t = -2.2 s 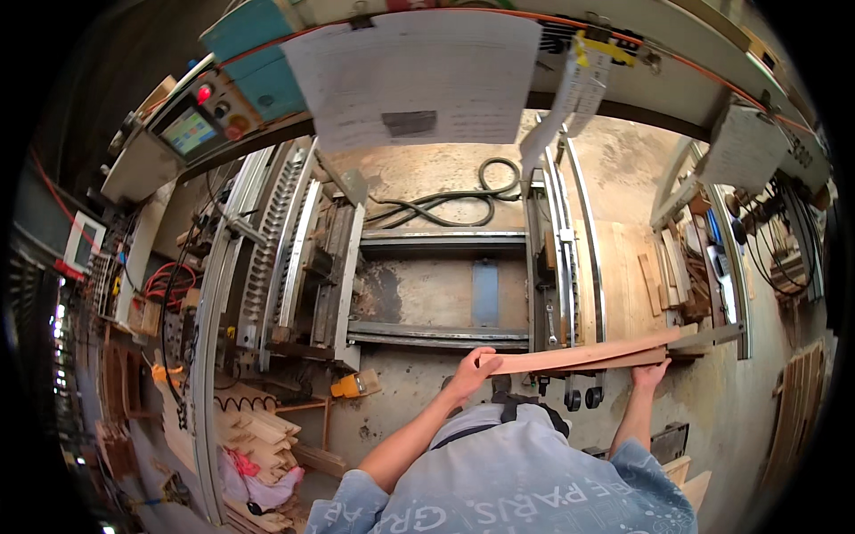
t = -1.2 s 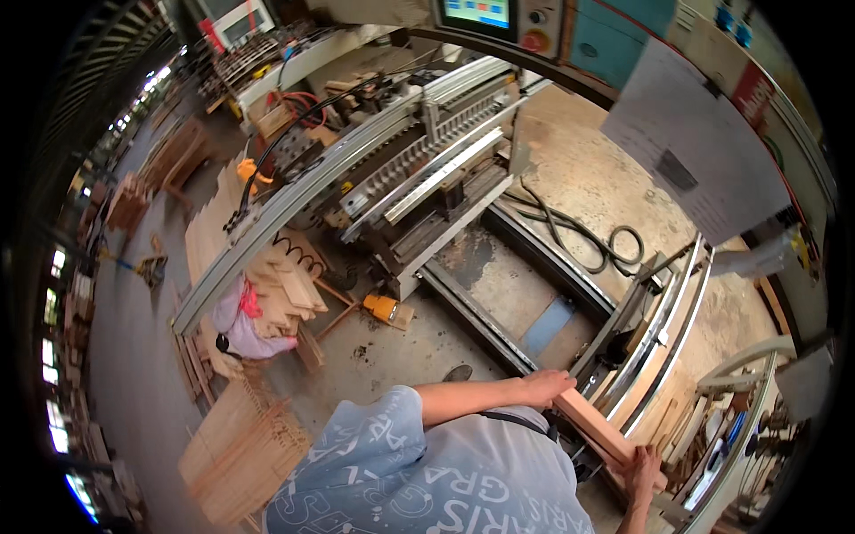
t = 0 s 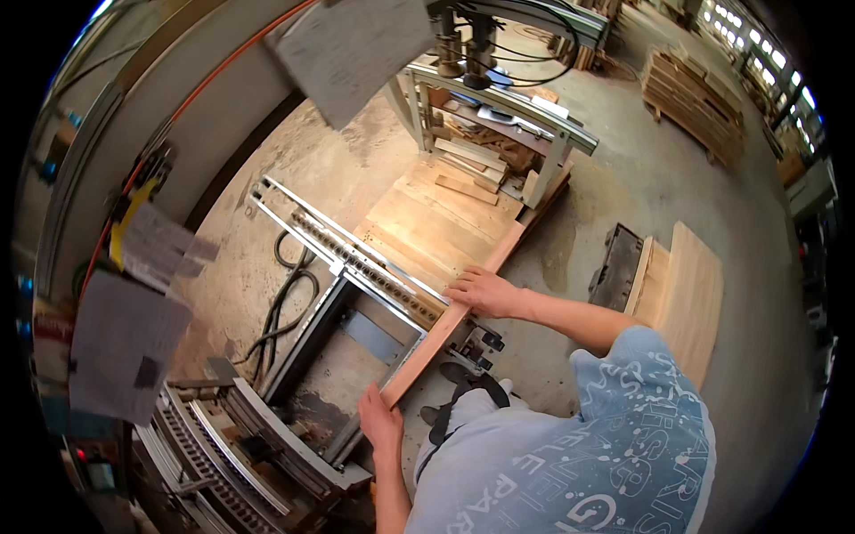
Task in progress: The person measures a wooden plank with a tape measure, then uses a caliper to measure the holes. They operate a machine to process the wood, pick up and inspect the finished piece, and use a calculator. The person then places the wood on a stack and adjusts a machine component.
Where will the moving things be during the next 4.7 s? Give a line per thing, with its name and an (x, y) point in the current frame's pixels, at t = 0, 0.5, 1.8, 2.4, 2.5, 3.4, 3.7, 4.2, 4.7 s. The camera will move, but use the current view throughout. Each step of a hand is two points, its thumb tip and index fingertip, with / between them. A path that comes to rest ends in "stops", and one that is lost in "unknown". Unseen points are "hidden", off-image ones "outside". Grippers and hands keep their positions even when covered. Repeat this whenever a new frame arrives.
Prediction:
black desk calculator: hidden hidden (507, 108) (507, 108) (507, 108) (507, 108) (515, 112) (627, 124) (645, 159)
left hand: (390, 407)/(375, 384) (392, 452)/(354, 442) (513, 358)/(505, 359) (544, 241)/(539, 245) (542, 220)/(538, 224) (630, 274)/(633, 275) (632, 273)/(634, 275) (604, 157)/(596, 160) (650, 168)/(630, 148)
right hand: (471, 304)/(451, 292) (529, 286)/(531, 272) (621, 280)/(615, 280) (640, 191)/(634, 194) (627, 168)/(620, 171) (497, 135)/(494, 139) (525, 129)/(523, 130) (610, 107)/(606, 111) (631, 140)/(614, 138)

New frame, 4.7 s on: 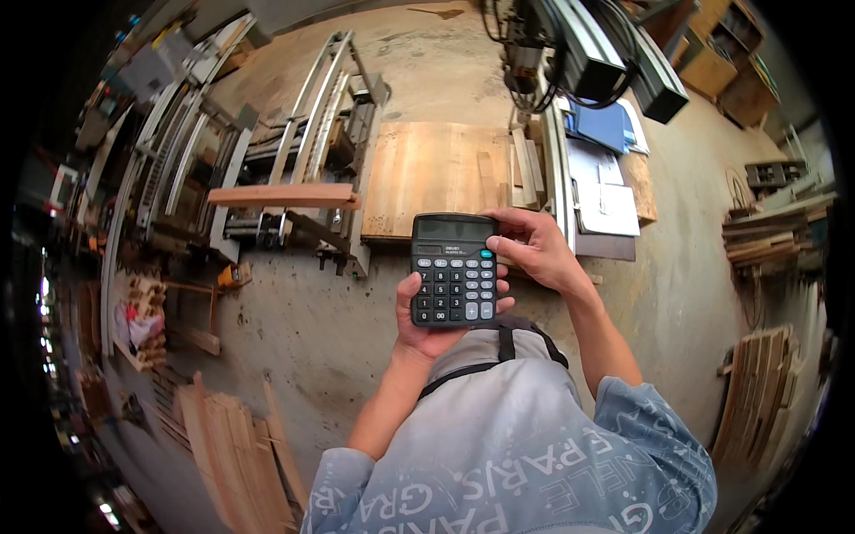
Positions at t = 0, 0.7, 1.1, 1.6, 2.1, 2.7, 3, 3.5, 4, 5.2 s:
black desk calculator: (454, 270) (433, 237) (452, 231) (437, 233) (449, 226) (443, 220) (431, 219) (486, 206) (604, 238) (605, 192)
left hand: (411, 270)/(485, 251) (381, 259)/(436, 216) (401, 262)/(445, 227) (391, 256)/(445, 211) (406, 249)/(461, 208) (407, 240)/(457, 202) (388, 237)/(450, 196) (431, 216)/(497, 196) (527, 264)/(530, 265) (410, 395)/(413, 392)
right hand: (494, 244)/(483, 219) (488, 272)/(467, 255) (469, 264)/(452, 255) (497, 257)/(485, 246) (492, 270)/(483, 260) (473, 290)/(461, 283) (509, 271)/(498, 262) (554, 217)/(544, 204) (612, 255)/(605, 259) (525, 296)/(523, 297)

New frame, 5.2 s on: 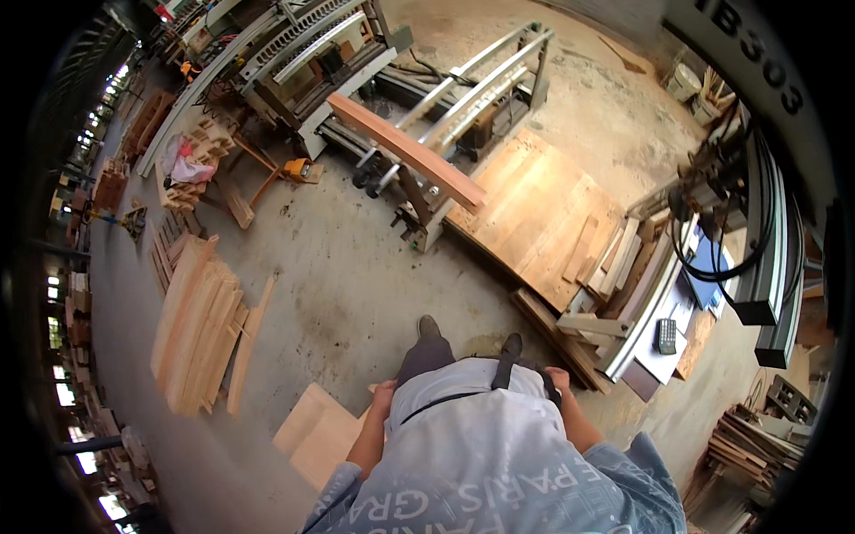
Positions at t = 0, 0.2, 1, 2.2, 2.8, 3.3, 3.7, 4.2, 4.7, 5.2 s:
left hand: (392, 384)/(396, 383) (365, 349)/(369, 347) (300, 304)/(304, 303) (253, 180)/(256, 181) (247, 206)/(250, 210) (245, 189)/(248, 189) (274, 163)/(278, 165) (303, 154)/(306, 157) (300, 158)/(307, 159) (303, 175)/(306, 176)
right hand: (543, 370)/(541, 369) (530, 342)/(527, 343) (353, 227)/(359, 229) (346, 202)/(345, 205) (317, 121)/(320, 125) (316, 127)/(323, 129) (348, 119)/(353, 122) (319, 90)/(321, 88) (307, 100)/(309, 98) (302, 100)/(299, 99)

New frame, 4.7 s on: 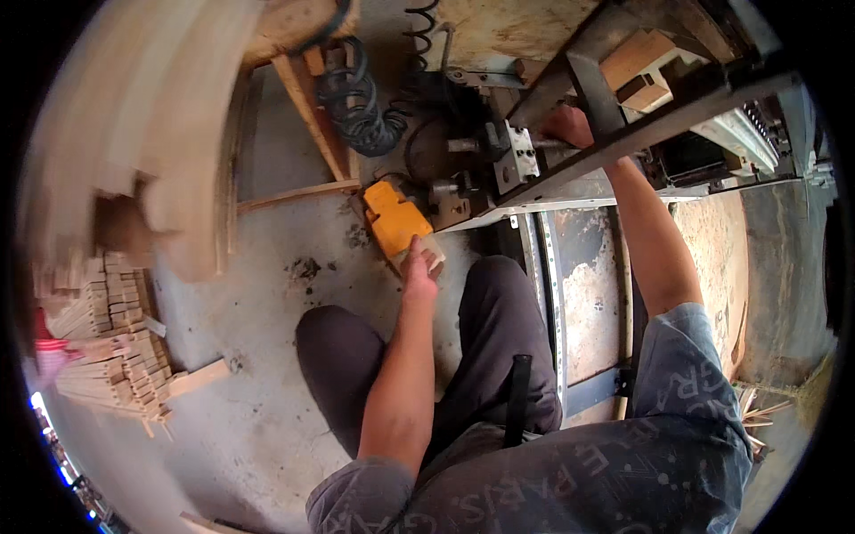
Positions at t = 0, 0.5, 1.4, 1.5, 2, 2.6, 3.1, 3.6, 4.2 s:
orange foot pedal: (395, 218) (381, 238) stops
left hand: (414, 236)/(425, 246) (390, 266)/(394, 270) (424, 218)/(418, 221) (421, 215)/(416, 218) (417, 214)/(416, 212) (447, 166)/(440, 179) (445, 174)/(438, 178) (490, 242)/(488, 235) (516, 221)/(515, 231)
right hand: (543, 135)/(545, 131) (545, 136)/(535, 121) (538, 124)/(542, 122) (536, 121)/(539, 119) (547, 116)/(545, 112) (558, 120)/(560, 119) (555, 112)/(561, 118) (554, 103)/(556, 115) (542, 123)/(542, 113)

